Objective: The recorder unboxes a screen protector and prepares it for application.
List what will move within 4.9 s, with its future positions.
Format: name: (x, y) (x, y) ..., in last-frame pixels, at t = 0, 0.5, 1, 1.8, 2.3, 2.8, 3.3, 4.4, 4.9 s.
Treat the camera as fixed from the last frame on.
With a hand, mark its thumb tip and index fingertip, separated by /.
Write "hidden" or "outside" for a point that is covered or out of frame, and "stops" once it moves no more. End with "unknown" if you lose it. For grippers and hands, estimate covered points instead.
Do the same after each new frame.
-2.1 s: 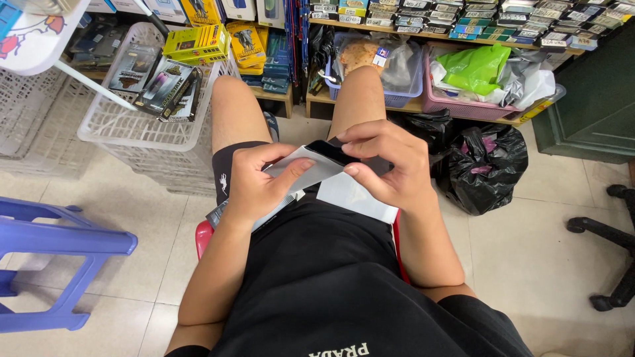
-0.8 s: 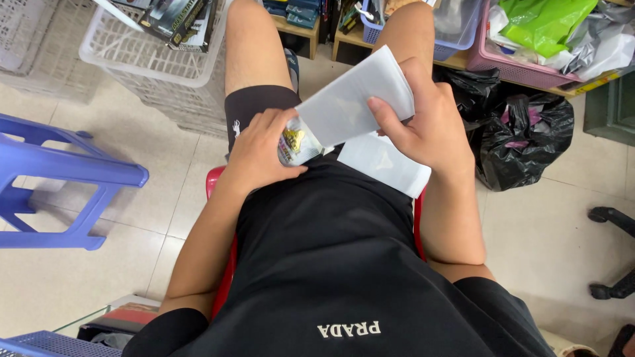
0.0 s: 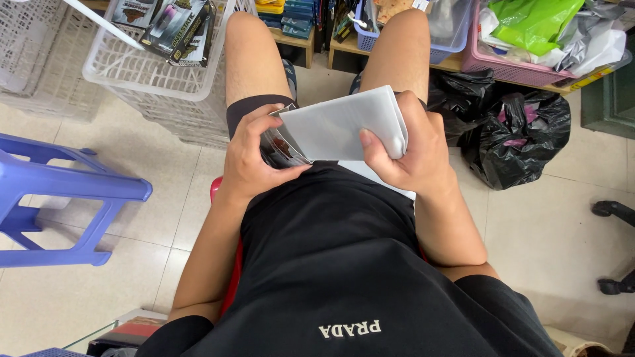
silver screen protector box: (282, 151) (289, 143) (291, 149) (296, 152) (288, 154) stops
white protective sleeve: (339, 126) (310, 136) hidden hidden hidden hidden hidden hidden hidden
white protective sleeve: (375, 175) (375, 175) (381, 157) (383, 161) (387, 159) (362, 146) (356, 208) (351, 153) (354, 158)
left hand: (307, 163)/(276, 121) (312, 166)/(284, 104) (311, 171)/(292, 112) (314, 161)/(310, 122) (324, 159)/(325, 121) (320, 122)/(346, 96) (298, 188)/(356, 223) (348, 205)/(370, 150) (346, 201)/(369, 138)
right hand: (365, 132)/(383, 117) (356, 151)/(363, 88) (369, 159)/(370, 125) (376, 148)/(380, 130) (389, 143)/(389, 131) (374, 145)/(365, 117) (347, 190)/(322, 164) (374, 167)/(382, 129) (399, 119)/(388, 127)

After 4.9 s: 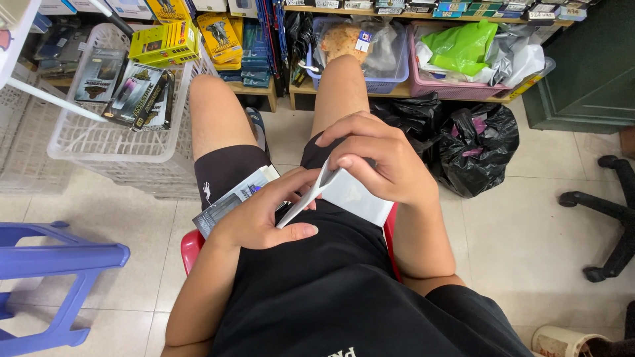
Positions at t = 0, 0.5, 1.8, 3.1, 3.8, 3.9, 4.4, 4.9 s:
white protective sleeve: (310, 194) (308, 185) (311, 190) (284, 185) (225, 135) (225, 134) (296, 168) (284, 164)
black glass screen protector: hidden hidden hidden (306, 195) (259, 145) (259, 145) (316, 195) (304, 176)
left hand: (313, 234)/(326, 173) (304, 200)/(331, 182) (307, 209)/(329, 201) (281, 202)/(327, 178) (227, 148)/(261, 137) (229, 147)/(260, 137) (293, 182)/(331, 198) (280, 167)/(316, 174)
right hand: (344, 155)/(337, 163) (333, 171)/(325, 167) (332, 174)/(328, 171) (319, 155)/(319, 137) (289, 235)/(245, 199) (294, 228)/(245, 193) (356, 140)/(319, 96) (320, 157)/(319, 122)

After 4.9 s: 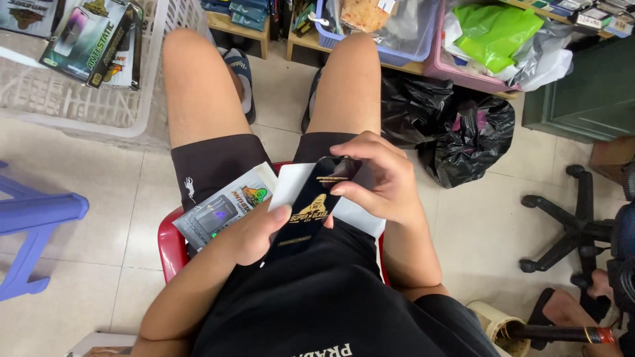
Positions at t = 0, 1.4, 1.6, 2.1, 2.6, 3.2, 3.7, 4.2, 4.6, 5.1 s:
silver screen protector box: (226, 208) (226, 208) (226, 208) (226, 208) (226, 208) (226, 208) (226, 208) (226, 208) (251, 204) (240, 221)
white protective sleeve: (290, 188) (297, 219) (297, 229) (296, 236) (294, 231) (287, 219) (290, 225) (306, 211) (335, 182) (312, 214)
black glass screen protector: (313, 209) (380, 199) (397, 185) (417, 187) (390, 174) (326, 194) (297, 210) hidden hidden hidden
left hand: (286, 198)/(324, 200) (315, 230)/(299, 214) (315, 230)/(305, 208) (314, 227)/(309, 213) (311, 220)/(298, 203) (295, 206)/(286, 196) (293, 212)/(284, 199) (292, 207)/(292, 194) (267, 226)/(255, 166) (259, 211)/(225, 175)
right hand: (334, 189)/(340, 148) (429, 205)/(482, 181) (449, 191)/(507, 166) (474, 199)/(527, 174) (439, 173)/(491, 155) (362, 196)/(381, 185) (317, 240)/(320, 220) (307, 211)/(302, 192) (350, 170)/(364, 159) (347, 216)/(369, 211)

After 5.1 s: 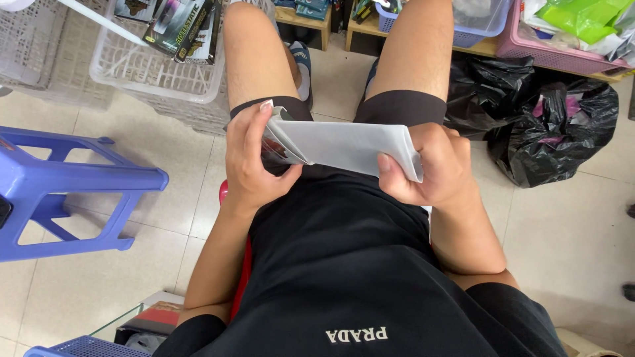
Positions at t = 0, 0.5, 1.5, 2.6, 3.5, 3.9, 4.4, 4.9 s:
silver screen protector box: (278, 147) (280, 148) (297, 159) (248, 181) stops
white protective sleeve: hidden hidden (403, 166) (385, 158) (339, 169) (340, 173) (345, 161) (344, 136)
black glass screen protector: hidden hidden hidden hidden hidden hidden (398, 139) (361, 180)
left hand: (298, 157)/(267, 105) (302, 162)/(278, 110) (316, 180)/(297, 116) (337, 163)/(341, 128) (324, 204)/(369, 146) (326, 204)/(367, 150) (331, 191)/(370, 146) (326, 162)/(366, 142)
right hand: (381, 151)/(404, 144) (360, 148)/(381, 135) (402, 159)/(408, 143) (395, 162)/(401, 151) (394, 167)/(396, 139) (396, 156)/(383, 149) (403, 133)/(407, 123) (410, 129)/(405, 125)

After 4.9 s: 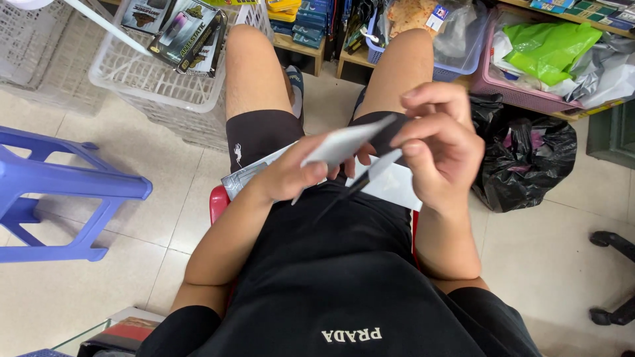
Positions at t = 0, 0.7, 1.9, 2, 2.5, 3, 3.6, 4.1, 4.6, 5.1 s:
white protective sleeve: (342, 145) (255, 84) (306, 104) (314, 103) (338, 154) (345, 160) (319, 183) (321, 172) (312, 162) (324, 155)
black glass screen protector: (357, 186) (296, 117) (335, 131) (340, 136) (367, 142) (452, 144) (398, 123) (376, 128) (329, 140) hidden
left hand: (324, 168)/(360, 153) (255, 107)/(320, 94) (303, 120)/(337, 127) (311, 120)/(350, 131) (344, 158)/(363, 135) (339, 156)/(326, 132) (328, 151)/(316, 122) (322, 155)/(320, 123) (312, 146)/(308, 111) (311, 142)/(308, 123)
right hand: (404, 140)/(398, 138) (304, 228)/(283, 193) (367, 151)/(319, 115) (374, 138)/(328, 105) (380, 139)/(387, 121) (487, 128)/(509, 112) (435, 107)/(457, 98) (420, 127)/(455, 97) (342, 166)/(349, 142) (314, 168)/(321, 125)

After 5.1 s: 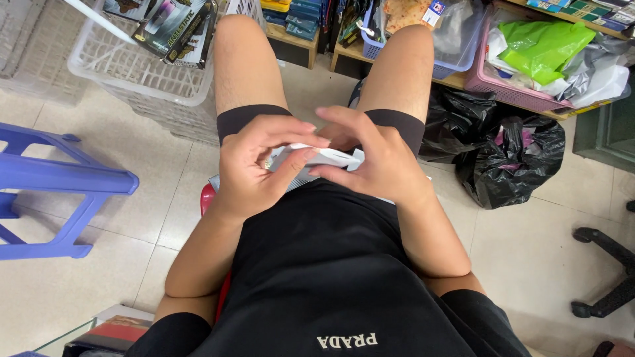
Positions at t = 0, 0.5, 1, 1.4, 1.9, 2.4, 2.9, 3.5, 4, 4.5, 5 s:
silver screen protector box: (276, 164) (281, 169) (278, 180) (279, 181) (282, 178) (288, 167) (286, 162) (258, 174) stops
white protective sleeve: (322, 159) (367, 126) (352, 173) (340, 175) (302, 171) hidden hidden hidden hidden hidden hidden
white protective sleeve: (388, 185) (388, 185) (388, 185) (388, 185) (388, 185) (378, 176) (368, 175) (351, 156) (335, 174) (337, 184) (309, 132)
left hand: (309, 145)/(307, 126) (300, 193)/(294, 143) (299, 192)/(273, 157) (302, 194)/(275, 154) (306, 195)/(277, 151) (304, 190)/(291, 130) (302, 176)/(290, 134) (351, 208)/(387, 155) (330, 206)/(364, 169) (331, 210)/(352, 187) (318, 156)/(327, 148)
right hand: (312, 172)/(320, 127) (381, 126)/(399, 118) (377, 178)/(399, 161) (355, 181)/(378, 151) (348, 204)/(344, 146) (378, 185)/(379, 150) (371, 181)/(373, 168) (376, 141)/(385, 109) (381, 158)/(380, 140) (378, 159)/(375, 159) (519, 126)/(497, 124)

